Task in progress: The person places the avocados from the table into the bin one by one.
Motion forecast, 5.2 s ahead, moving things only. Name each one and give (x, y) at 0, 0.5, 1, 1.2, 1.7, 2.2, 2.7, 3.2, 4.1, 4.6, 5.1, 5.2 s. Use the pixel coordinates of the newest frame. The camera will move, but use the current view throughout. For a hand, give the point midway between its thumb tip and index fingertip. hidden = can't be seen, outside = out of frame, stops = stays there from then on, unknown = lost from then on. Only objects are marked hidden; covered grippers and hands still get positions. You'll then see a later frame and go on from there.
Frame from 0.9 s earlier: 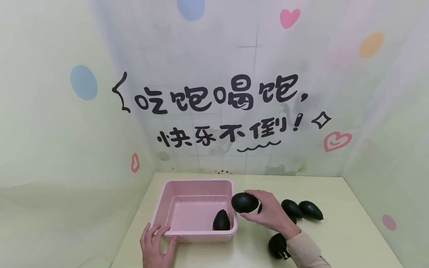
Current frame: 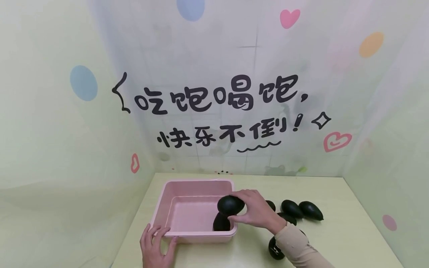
dark avocado: (231, 205) (226, 207) (217, 210) (216, 204) stops
right hand: (222, 206) (219, 208) (219, 201) (222, 201) (231, 199) (238, 202) (244, 208) (249, 214) (258, 228) (263, 227) (277, 225) (280, 226)

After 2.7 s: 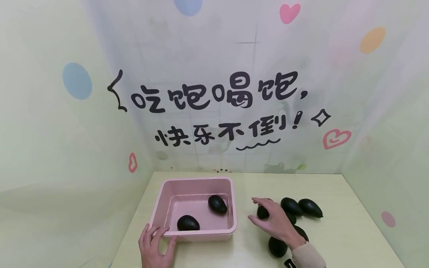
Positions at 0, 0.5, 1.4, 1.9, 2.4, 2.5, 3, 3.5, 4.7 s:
right hand: (244, 207) (249, 213) (258, 226) (262, 226) (277, 223) (279, 224) (289, 227) (294, 233) (293, 233)

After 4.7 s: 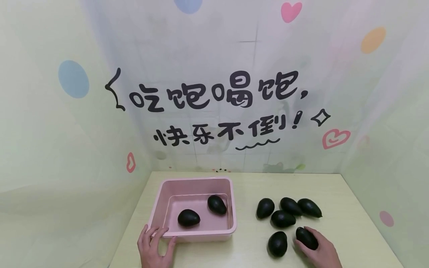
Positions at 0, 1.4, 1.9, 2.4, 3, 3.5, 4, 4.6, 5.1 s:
dark avocado: (306, 238) (302, 224) (295, 222) (291, 219) (286, 218) (283, 217) (281, 217) (277, 213) (270, 211)
right hand: (293, 233) (288, 219) (282, 217) (277, 215) (273, 213) (269, 213) (268, 213) (263, 210) (257, 208)

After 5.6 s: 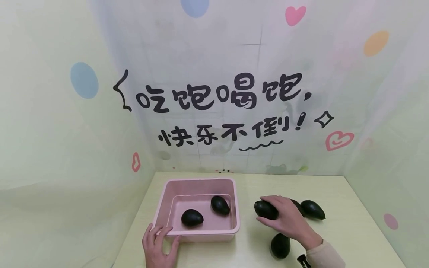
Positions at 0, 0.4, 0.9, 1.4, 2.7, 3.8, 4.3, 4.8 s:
dark avocado: (266, 210) (262, 210) (255, 208) (249, 207) (232, 204) (195, 206) stops
right hand: (253, 208) (249, 207) (240, 206) (235, 206) (216, 204) (217, 206) (223, 206) (231, 206)

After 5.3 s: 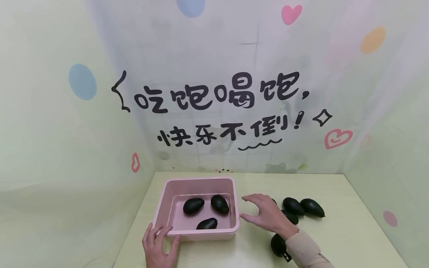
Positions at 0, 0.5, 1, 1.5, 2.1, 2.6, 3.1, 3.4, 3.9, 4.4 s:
right hand: (236, 206) (242, 209) (246, 213) (249, 218) (255, 226) (261, 231) (267, 237) (269, 242) stops

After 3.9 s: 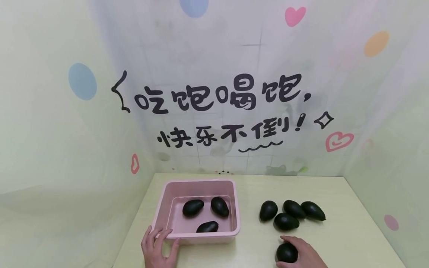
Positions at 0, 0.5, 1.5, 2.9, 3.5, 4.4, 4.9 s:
dark avocado: (287, 254) (287, 253) (283, 241) (281, 223) (278, 220) (273, 218) (271, 217)
right hand: (272, 249) (272, 248) (268, 238) (268, 220) (265, 218) (259, 216) (256, 216)

